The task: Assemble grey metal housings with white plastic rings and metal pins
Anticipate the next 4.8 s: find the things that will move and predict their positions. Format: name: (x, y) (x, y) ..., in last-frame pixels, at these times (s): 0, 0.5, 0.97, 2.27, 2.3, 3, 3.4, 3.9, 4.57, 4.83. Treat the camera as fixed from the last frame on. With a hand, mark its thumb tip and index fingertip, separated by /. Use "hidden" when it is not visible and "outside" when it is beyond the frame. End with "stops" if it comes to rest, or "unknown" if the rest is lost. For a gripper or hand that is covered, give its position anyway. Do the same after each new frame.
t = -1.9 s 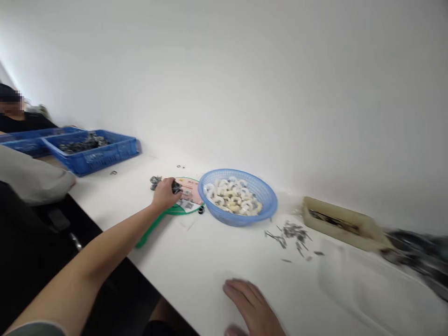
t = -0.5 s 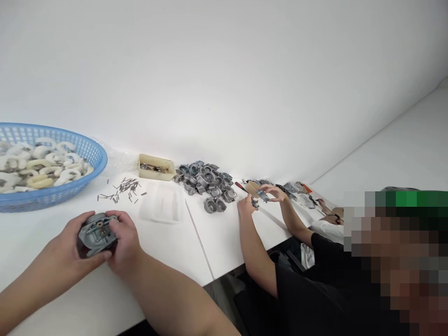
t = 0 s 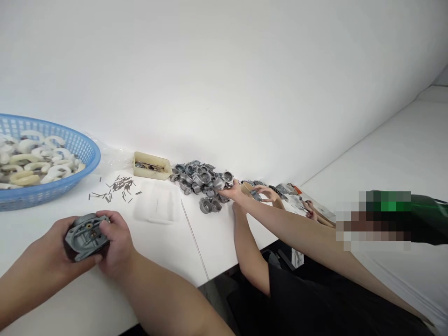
grey metal carburetor housing: (87, 237) (84, 235) (82, 233) (78, 232) (81, 230) (92, 220) (98, 218) (97, 218) (92, 227) (94, 225)
left hand: (97, 247)/(87, 225) (95, 243)/(82, 222) (93, 238)/(80, 218) (89, 237)/(79, 209) (88, 238)/(79, 208) (97, 244)/(97, 195) (93, 238)/(94, 196) (93, 244)/(96, 197) (70, 252)/(94, 196) (70, 210)/(84, 186)
right hand: (99, 221)/(100, 214) (94, 226)/(96, 214) (101, 220)/(93, 213) (98, 219)/(97, 210) (96, 219)/(98, 208) (90, 245)/(99, 194) (91, 237)/(100, 199) (77, 233)/(104, 209) (89, 239)/(88, 210) (89, 240)/(94, 213)

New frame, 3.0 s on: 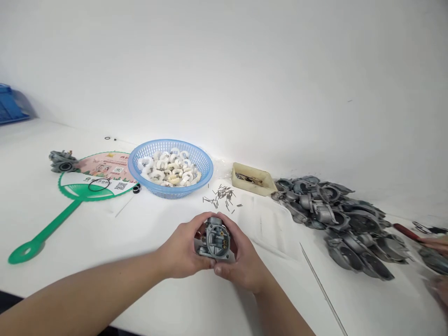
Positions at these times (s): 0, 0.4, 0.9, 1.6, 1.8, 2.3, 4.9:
grey metal carburetor housing: (214, 239) (215, 237) (212, 236) (209, 243) (210, 242) (210, 242) (205, 254)
left hand: (217, 267)/(215, 214) (212, 258)/(209, 213) (209, 262)/(210, 214) (194, 261)/(209, 213) (192, 220)/(200, 200) (207, 208)/(204, 202) (176, 191)/(168, 192)
right hand: (218, 270)/(217, 214) (211, 256)/(216, 218) (200, 246)/(216, 228) (208, 256)/(207, 226) (208, 256)/(210, 230) (209, 256)/(210, 221) (197, 278)/(206, 228)

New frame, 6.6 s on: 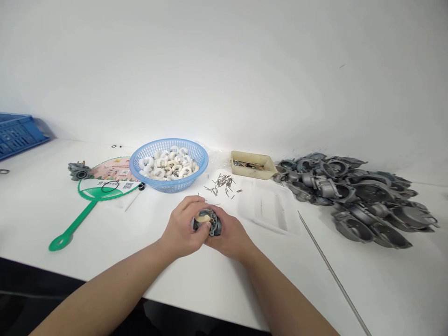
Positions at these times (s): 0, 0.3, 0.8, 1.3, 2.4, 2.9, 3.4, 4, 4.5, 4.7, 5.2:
left hand: (204, 222)/(211, 207) (203, 213)/(208, 205) (197, 201)/(202, 201) (203, 206)/(207, 204) (203, 226)/(213, 210) (203, 225)/(207, 208) (201, 228)/(212, 214) stops
right hand: (202, 235)/(204, 208) (202, 236)/(205, 207) (202, 236)/(207, 207) (201, 233)/(204, 208) (203, 229)/(207, 204) (203, 235)/(204, 207) (203, 235)/(206, 206) (203, 235)/(203, 206) (206, 240)/(209, 201) (209, 239)/(214, 200) (230, 208)/(219, 201)

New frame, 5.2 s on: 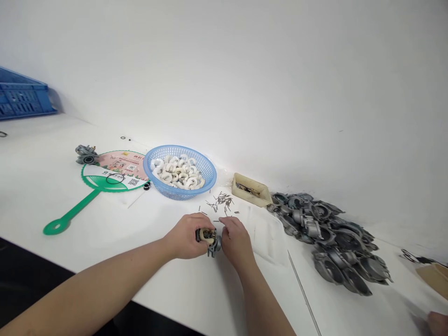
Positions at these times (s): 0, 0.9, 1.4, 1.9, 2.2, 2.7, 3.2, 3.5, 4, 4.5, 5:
small metal pin: (216, 221) hidden hidden hidden (220, 258) (213, 251) (212, 248) (213, 245) stops
left hand: (202, 242)/(217, 234) (200, 243)/(211, 237) (202, 243)/(213, 237) (202, 243)/(213, 236) (201, 241)/(212, 231) (202, 240)/(211, 228) stops
right hand: (229, 228)/(219, 218) (222, 279)/(217, 266) outside/(223, 330) (235, 329)/(225, 326) (222, 262)/(222, 253) (215, 249)/(215, 250) (214, 244)/(217, 248) (216, 242)/(219, 244) (216, 243)/(218, 242) (215, 240)/(218, 236) (215, 238)/(220, 233)

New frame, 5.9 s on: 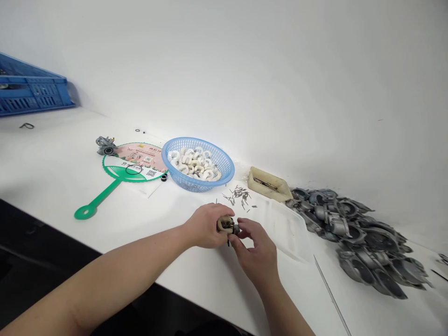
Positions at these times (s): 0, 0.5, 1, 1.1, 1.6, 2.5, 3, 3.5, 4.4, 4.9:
left hand: (227, 234)/(234, 219) (221, 230)/(232, 217) (221, 231)/(231, 215) (220, 230)/(230, 214) (224, 234)/(228, 211) (224, 232)/(226, 209) (224, 232)/(226, 209) (223, 233)/(226, 209) (222, 236)/(226, 213) (221, 235)/(226, 216)

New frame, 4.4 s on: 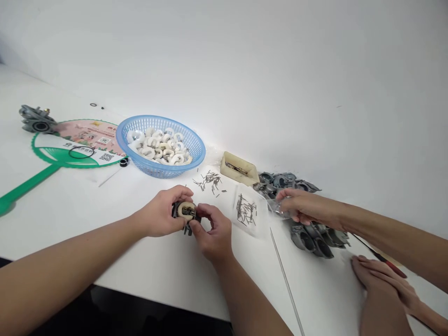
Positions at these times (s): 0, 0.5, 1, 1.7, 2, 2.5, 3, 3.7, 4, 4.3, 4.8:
left hand: (186, 220)/(193, 196) (185, 219)/(192, 199) (187, 219)/(194, 205) stops

